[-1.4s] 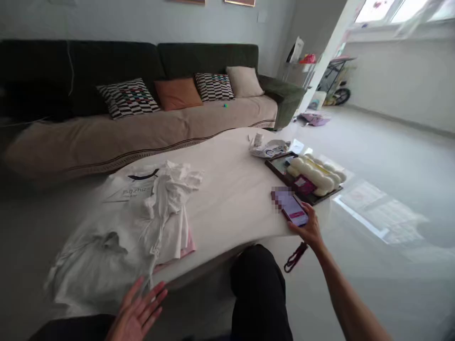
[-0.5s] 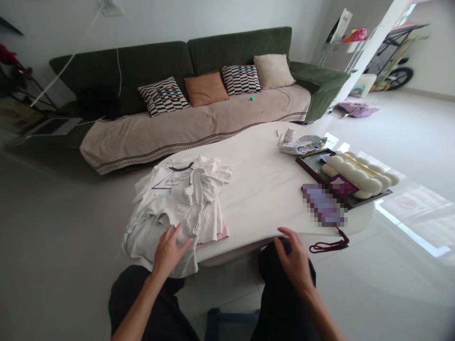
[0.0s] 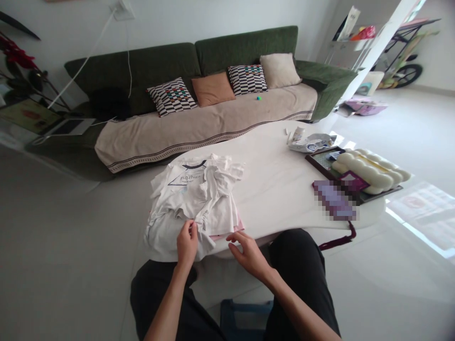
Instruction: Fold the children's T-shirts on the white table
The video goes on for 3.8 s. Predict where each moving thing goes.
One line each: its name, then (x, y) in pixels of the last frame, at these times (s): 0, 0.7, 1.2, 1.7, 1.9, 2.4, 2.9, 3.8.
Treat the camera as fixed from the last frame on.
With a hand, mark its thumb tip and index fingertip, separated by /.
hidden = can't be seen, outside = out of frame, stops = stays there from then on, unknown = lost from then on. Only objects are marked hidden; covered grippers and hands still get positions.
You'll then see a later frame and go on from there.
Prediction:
off-white T-shirt with light blue print: (198, 216) (220, 222) (230, 227) (224, 228) (201, 159) (196, 202) (187, 207) (183, 204)
left hand: (197, 224)/(198, 223) (193, 224)/(186, 217) (215, 257)/(213, 255) (174, 215)/(185, 216) (155, 157)/(160, 151) (165, 219)/(163, 220) (159, 228)/(152, 227) (145, 221)/(145, 222)
right hand: (231, 245)/(226, 242) (240, 205)/(235, 207) (253, 215)/(243, 219) (257, 192)/(254, 192) (237, 138)/(234, 136) (226, 200)/(228, 194) (217, 197)/(213, 185) (217, 188)/(219, 194)

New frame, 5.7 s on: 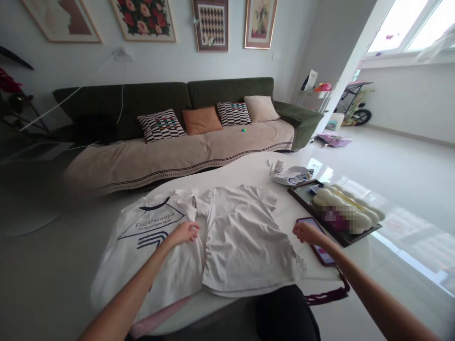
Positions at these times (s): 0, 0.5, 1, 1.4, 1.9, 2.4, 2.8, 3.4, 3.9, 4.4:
off-white T-shirt with light blue print: (247, 239) (247, 235) (246, 230) (243, 232) (244, 229) (246, 229) (247, 230) (250, 238) (249, 238) (246, 237)
left hand: (199, 233)/(202, 231) (211, 192)/(209, 195) (210, 187)/(209, 183) (222, 233)/(228, 225) (220, 280)/(224, 278) (218, 266)/(223, 267) (206, 278)/(221, 277) (211, 298)/(221, 286) (205, 195)/(206, 194) (200, 195)/(198, 194)
right hand: (294, 233)/(294, 237) (260, 188)/(258, 186) (261, 181)/(260, 177) (258, 223)/(253, 215) (291, 267)/(287, 268) (298, 263)/(289, 259) (308, 263)/(301, 257) (320, 268)/(309, 259) (216, 297)/(207, 273) (217, 291)/(212, 284)

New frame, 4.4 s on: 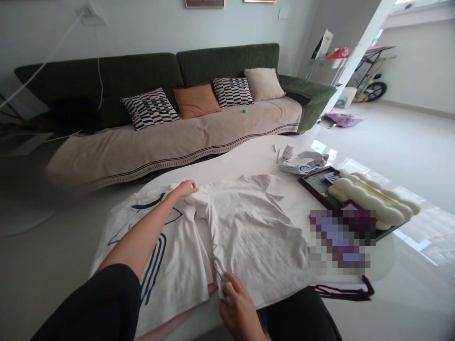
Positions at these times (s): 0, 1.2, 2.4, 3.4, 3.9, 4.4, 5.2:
off-white T-shirt with light blue print: (255, 239) (265, 230) (262, 230) (265, 240) (266, 233) (253, 235) (254, 237)
left hand: (198, 190)/(195, 190) (212, 184)/(217, 186) (226, 188)/(224, 180) (276, 186)/(276, 177) (268, 165)/(265, 174) (234, 186)/(239, 184) (262, 196)/(253, 182)
right hand: (223, 305)/(218, 298) (245, 212)/(244, 215) (257, 240)/(259, 241) (305, 251)/(306, 250) (314, 258)/(309, 251) (298, 279)/(280, 262) (271, 265)/(270, 242)

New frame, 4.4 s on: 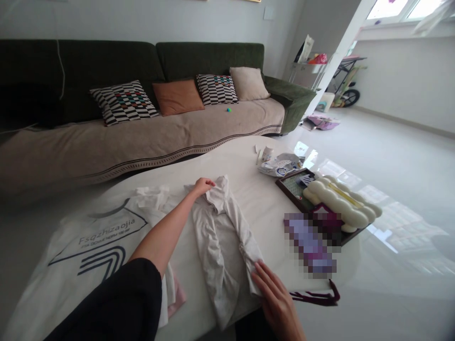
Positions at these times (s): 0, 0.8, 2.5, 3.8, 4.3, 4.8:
off-white T-shirt with light blue print: (224, 244) (224, 246) (217, 269) (213, 243) (194, 253) (227, 247)
left hand: (210, 189)/(215, 187) (238, 200)/(230, 185) unknown
right hand: (266, 293)/(248, 275) (242, 277)/(241, 251) (259, 265)/(243, 254) (220, 221)/(225, 206) (216, 218)/(215, 215) (244, 213)/(247, 214)

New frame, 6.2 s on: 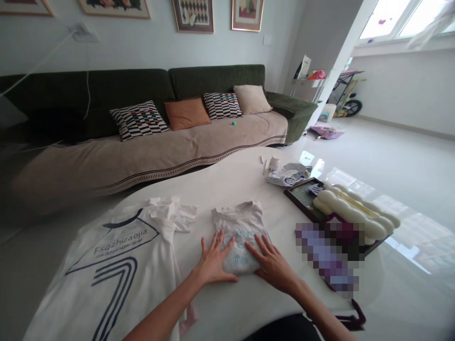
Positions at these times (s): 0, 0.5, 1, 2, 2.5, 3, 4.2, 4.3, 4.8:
off-white T-shirt with light blue print: (240, 238) (247, 189) (251, 188) stops
white number 7 T-shirt with navy trim: (114, 282) (114, 282) (114, 282) (107, 294) (109, 281) (146, 262) (216, 283) (216, 283) (218, 275)
left hand: (237, 286)/(234, 239) (250, 207)/(243, 193) (236, 220)/(231, 201) outside/(137, 340) outside outside (149, 319)/(149, 327) (157, 272)/(159, 276) (172, 230)/(172, 225)
right hand: (259, 275)/(247, 245) (263, 206)/(253, 193) (248, 206)/(244, 198) (151, 339)/(146, 337) (164, 261)/(153, 256) (210, 161)/(221, 159) (292, 289)/(292, 289) (282, 261)/(282, 264) (259, 217)/(259, 214)

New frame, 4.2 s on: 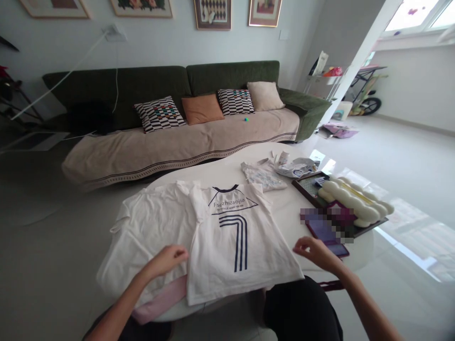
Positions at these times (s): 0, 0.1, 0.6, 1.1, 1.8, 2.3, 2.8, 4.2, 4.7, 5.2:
white number 7 T-shirt with navy trim: (235, 240) (235, 240) (235, 238) (238, 236) (241, 234) (243, 232) (248, 235) (248, 235) (251, 235) (258, 235)
left hand: (190, 255)/(188, 261) (192, 228)/(191, 233) (197, 203)/(197, 200) (194, 195)/(195, 194) (193, 198)/(193, 196) (207, 182)/(212, 184) (226, 185)/(227, 183) (248, 285)/(243, 254) (247, 222)/(247, 210) (271, 187)/(273, 180)
right hand: (294, 248)/(293, 249) (287, 229)/(287, 232) (269, 198)/(269, 196) (271, 209)/(269, 203) (204, 306)/(204, 290) (229, 292)/(228, 295) (244, 277)/(247, 286) (244, 205)/(238, 202) (298, 241)/(302, 234) (296, 249)/(296, 247)

